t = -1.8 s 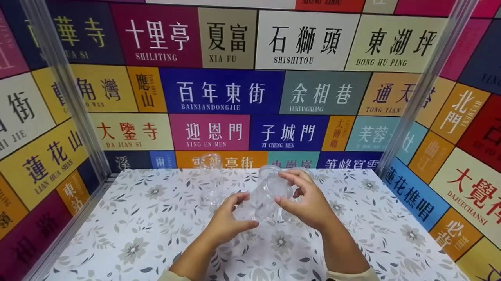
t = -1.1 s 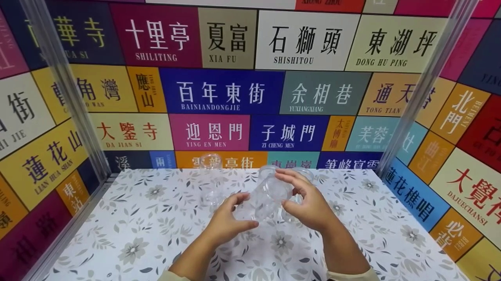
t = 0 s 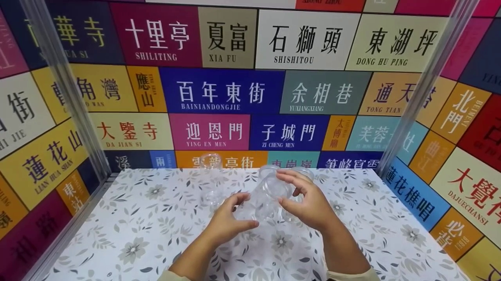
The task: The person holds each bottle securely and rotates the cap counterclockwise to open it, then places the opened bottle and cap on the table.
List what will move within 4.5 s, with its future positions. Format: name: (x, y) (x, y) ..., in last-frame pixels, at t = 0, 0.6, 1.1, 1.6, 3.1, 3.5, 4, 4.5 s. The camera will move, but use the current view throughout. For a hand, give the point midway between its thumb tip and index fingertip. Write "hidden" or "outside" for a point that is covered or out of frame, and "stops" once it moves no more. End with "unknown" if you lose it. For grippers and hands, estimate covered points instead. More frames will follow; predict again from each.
clear plastic bottle: (260, 201) (260, 200) (260, 201) (260, 201) (260, 202) (260, 202) (254, 194) (239, 186)
clear plastic cap: (277, 187) (278, 185) (277, 187) (277, 187) (278, 189) (280, 189) (291, 179) (314, 172)
left hand: (259, 204) (259, 204) (259, 204) (260, 204) (261, 205) (261, 205) (254, 197) (242, 190)
right hand: (282, 184) (283, 180) (281, 182) (282, 185) (280, 183) (282, 183) (291, 173) (313, 169)

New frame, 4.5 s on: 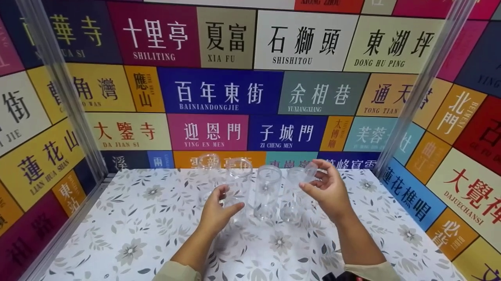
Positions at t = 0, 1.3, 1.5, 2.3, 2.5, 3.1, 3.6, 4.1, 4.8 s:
clear plastic cap: (312, 173) (337, 192) (336, 194) (330, 200) (330, 200) (328, 202) (328, 202) hidden hidden
left hand: (241, 191) (241, 187) (240, 186) (238, 184) (238, 185) (235, 189) (252, 197) (264, 199) (269, 199)
right hand: (311, 169) (336, 185) (335, 187) (333, 195) (333, 195) (335, 188) (332, 182) (328, 179) (326, 176)

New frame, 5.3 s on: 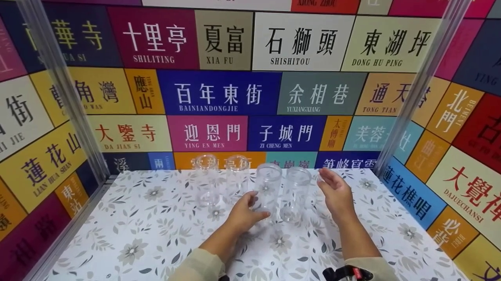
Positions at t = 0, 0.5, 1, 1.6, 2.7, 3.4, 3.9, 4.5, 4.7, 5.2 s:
clear plastic bottle: (266, 192) (264, 191) (264, 192) (263, 194) (273, 204) stops
clear plastic cap: (268, 171) (267, 170) (269, 169) (270, 172) (285, 183) stops
left hand: (269, 199) (266, 198) (266, 199) (264, 201) (271, 208) stops
right hand: (326, 170) (320, 166) (310, 166) (301, 169) (287, 178) (290, 183) (289, 177) (289, 179) (291, 180) (291, 175)

